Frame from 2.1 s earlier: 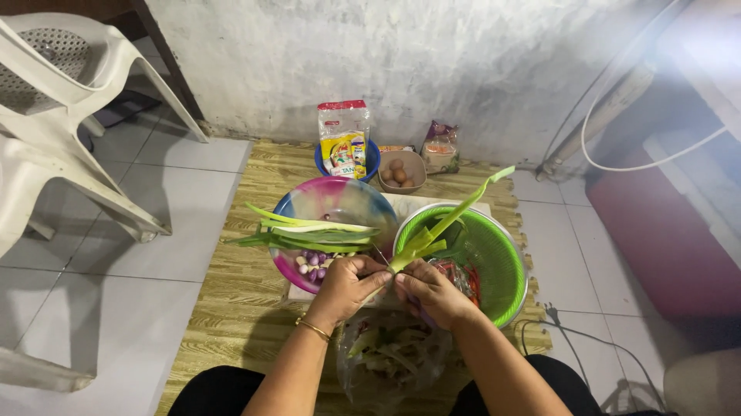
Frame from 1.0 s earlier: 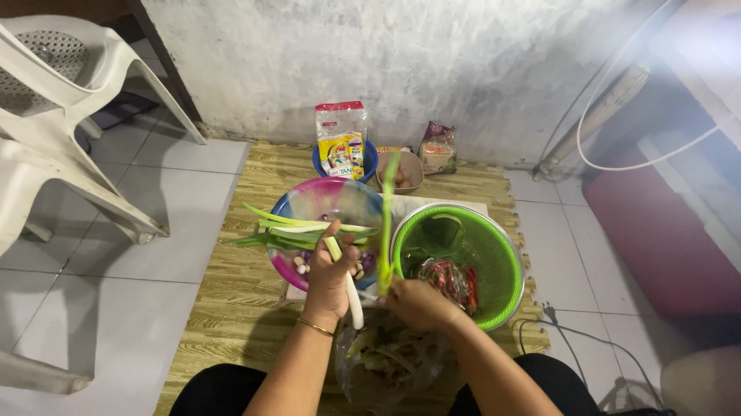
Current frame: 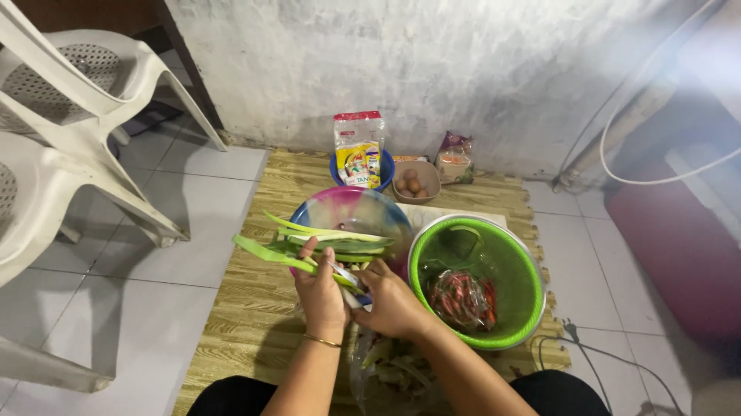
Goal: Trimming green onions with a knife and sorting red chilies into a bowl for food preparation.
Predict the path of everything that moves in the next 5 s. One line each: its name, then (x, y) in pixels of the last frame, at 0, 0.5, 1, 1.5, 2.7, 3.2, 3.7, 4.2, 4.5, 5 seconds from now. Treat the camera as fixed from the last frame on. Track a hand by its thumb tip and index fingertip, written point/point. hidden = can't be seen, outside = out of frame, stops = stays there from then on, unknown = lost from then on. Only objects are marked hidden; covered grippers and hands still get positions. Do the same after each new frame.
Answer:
purple-handled knife: (353, 281) hidden hidden hidden (469, 263) (474, 252) (522, 210) (447, 277) (434, 287) (397, 334)
green onion with pale green top: (298, 262) (308, 202) (310, 220) (319, 229) stops
white green onion stalk: (348, 297) (330, 221) (326, 231) (335, 258) (362, 265) stops
long green onion leaf: (459, 243) (459, 243) (459, 243) (459, 243) (452, 252) (454, 250) (489, 203) (407, 294) (394, 282) (312, 253)
left hand: (331, 247)/(318, 238) (268, 250)/(265, 247) (262, 250)/(265, 237) (269, 247)/(269, 234) (328, 240)/(328, 227) (329, 238)/(328, 226) (387, 247)/(391, 237) (403, 272)/(409, 255) (386, 263)/(388, 264) (288, 252)/(293, 244)
right hand: (354, 315)/(352, 274) (353, 239)/(360, 226) (359, 228)/(354, 226) (366, 262)/(371, 257) (454, 277)/(469, 272) (467, 260)/(470, 259) (497, 207)/(494, 198) (421, 295)/(418, 279) (409, 296)/(402, 283) (393, 325)/(372, 290)

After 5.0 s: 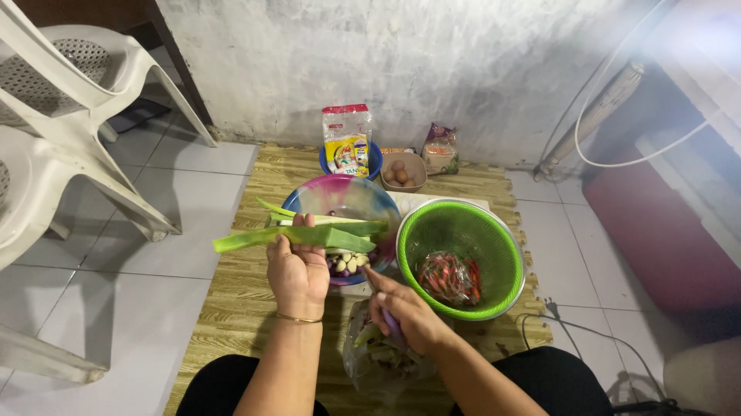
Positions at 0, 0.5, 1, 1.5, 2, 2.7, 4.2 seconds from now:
purple-handled knife: (383, 307) (403, 291) (393, 300) (374, 343) (381, 310) (412, 286) (445, 243)
long green onion leaf: (301, 237) (332, 249) (336, 251) (344, 259) (339, 285) (374, 272) (371, 294)
left hand: (277, 236)/(282, 229) (272, 248)/(280, 235) (290, 241)/(294, 232) (314, 246)/(319, 229) (338, 248)/(336, 244) (375, 279)/(378, 274) (380, 278)/(376, 278)
right hand: (380, 298)/(359, 268) (403, 270)/(387, 237) (403, 269)/(394, 275) (373, 316)/(367, 322) (381, 291)/(362, 287) (412, 271)/(395, 250) (440, 251)/(435, 218)

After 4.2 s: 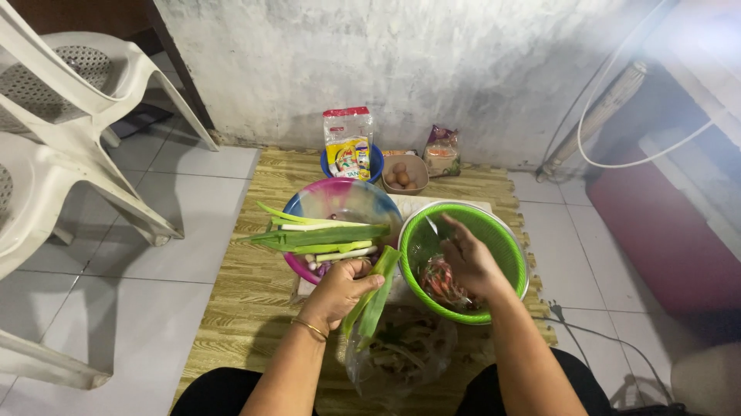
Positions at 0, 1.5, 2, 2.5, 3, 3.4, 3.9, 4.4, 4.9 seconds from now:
purple-handled knife: (446, 243) (420, 270) (436, 267) (415, 278) (397, 288) (384, 295) hidden hidden hidden
long green onion leaf: (373, 295) (357, 252) (361, 259) (381, 327) (377, 307) (387, 324) (402, 347) stops
short green onion leaf piece: hidden (369, 250) (410, 218) (333, 223) (332, 234) stops
left hand: (381, 279)/(377, 278) (365, 256)/(359, 259) (359, 257)/(354, 263) (380, 322)/(382, 318) (377, 316)/(373, 313) (380, 314)/(384, 306) (370, 340)/(368, 330) (376, 358)/(369, 344) (357, 356)/(364, 348)
right hand: (441, 251)/(437, 218) (394, 277)/(398, 266) (425, 248)/(423, 244) (359, 233)/(356, 233) (355, 212)/(353, 203) (388, 310)/(388, 300) (423, 340)/(426, 340) (423, 340)/(428, 338) (414, 368)/(421, 365)

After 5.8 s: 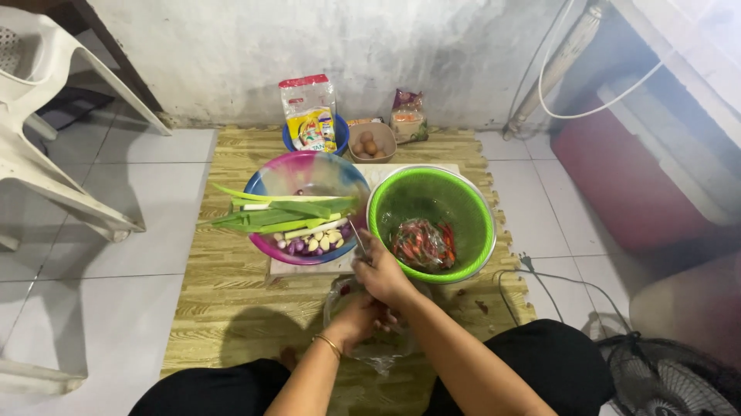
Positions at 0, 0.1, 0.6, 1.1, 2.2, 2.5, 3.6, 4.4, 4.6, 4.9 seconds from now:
purple-handled knife: (364, 250) (349, 239) (327, 221) stops
clear plastic bag of red chilies: (419, 244) (419, 244) (419, 244) (419, 244) (412, 237) (429, 186) (373, 165) (377, 171) (368, 165) (365, 161)
loose red chilies: (448, 244) (448, 244) (448, 244) (448, 244) (448, 244) (448, 244) (400, 258) (404, 243) (405, 240) (408, 238)
left hand: (384, 305)/(395, 307) (372, 284)/(377, 283) (319, 252)/(303, 244) (307, 246)/(294, 241) (397, 218)/(393, 206) (419, 237)/(402, 175) (385, 187)/(357, 168) (389, 190)/(358, 171) (377, 185)/(347, 167) (376, 182)/(346, 164)
right hand: (357, 266)/(359, 232) (353, 267)/(363, 228) (334, 235)/(332, 218) (329, 234)/(332, 223) (423, 240)/(418, 238) (440, 180)/(439, 178) (405, 262)/(405, 250) (406, 224)/(414, 221) (411, 217)/(409, 208) (422, 217)/(411, 207)

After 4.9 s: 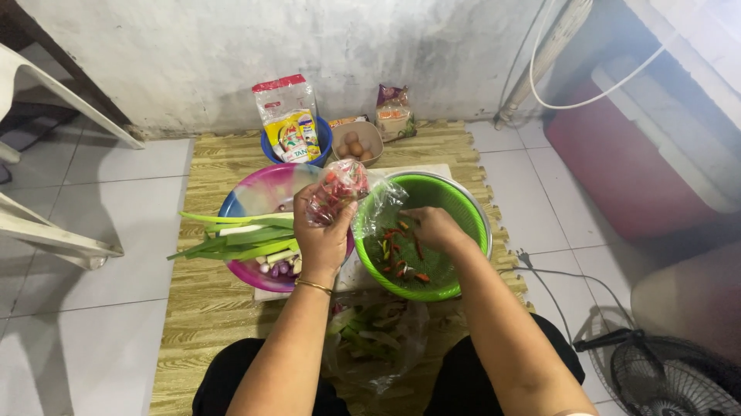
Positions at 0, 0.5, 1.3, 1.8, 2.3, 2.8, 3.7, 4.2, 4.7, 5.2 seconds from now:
clear plastic bag of red chilies: (342, 191) (338, 192) (339, 194) (341, 196) (347, 199) (351, 194) (368, 208) (364, 204) (402, 218) (399, 232)
loose red chilies: (401, 253) (404, 251) (400, 244) (403, 247) (394, 254) (410, 247) (413, 249) (422, 268) stops
left hand: (359, 204)/(323, 186) (356, 203)/(319, 185) (359, 207)/(324, 189) (361, 208)/(326, 190) (364, 208)/(331, 193) (351, 199)/(336, 196) (379, 224)/(356, 197) (383, 216)/(354, 190) (424, 251)/(385, 207) (400, 233)/(393, 224)
right hand: (414, 230)/(401, 218) (410, 220)/(417, 220) (405, 271)/(405, 264) (417, 228)/(416, 225) (394, 243)/(389, 238) (417, 201)/(415, 200) (418, 269)/(421, 261) (433, 208)/(430, 207) (416, 215)/(419, 210) (415, 218)/(409, 213)

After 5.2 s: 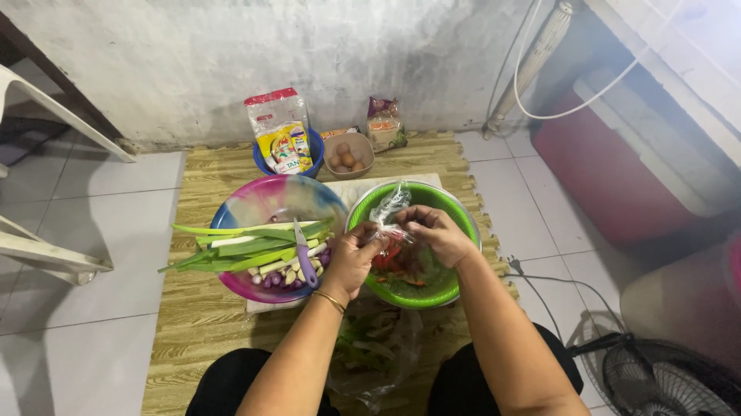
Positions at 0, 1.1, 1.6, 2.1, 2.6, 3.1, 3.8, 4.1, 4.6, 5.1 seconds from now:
clear plastic bag of red chilies: (388, 239) (389, 256) (391, 259) (391, 261) (398, 260) (402, 252) (406, 248) (402, 241) (400, 246) (400, 248)
left hand: (389, 240)/(382, 232) (379, 240)/(381, 239) (387, 235)/(396, 243) (383, 235)/(395, 242) (384, 236)/(385, 233) (387, 234)/(389, 248) (391, 262)/(381, 244) (390, 240)/(384, 249) (400, 256)/(390, 243) (399, 273)/(390, 245)
right hand: (403, 226)/(397, 221) (389, 226)/(394, 237) (394, 232)/(399, 239) (398, 229)/(399, 241) (406, 224)/(408, 230) (411, 218)/(407, 226) (422, 218)/(419, 223) (411, 221)/(408, 223) (408, 231)/(408, 240) (403, 236)/(402, 244)

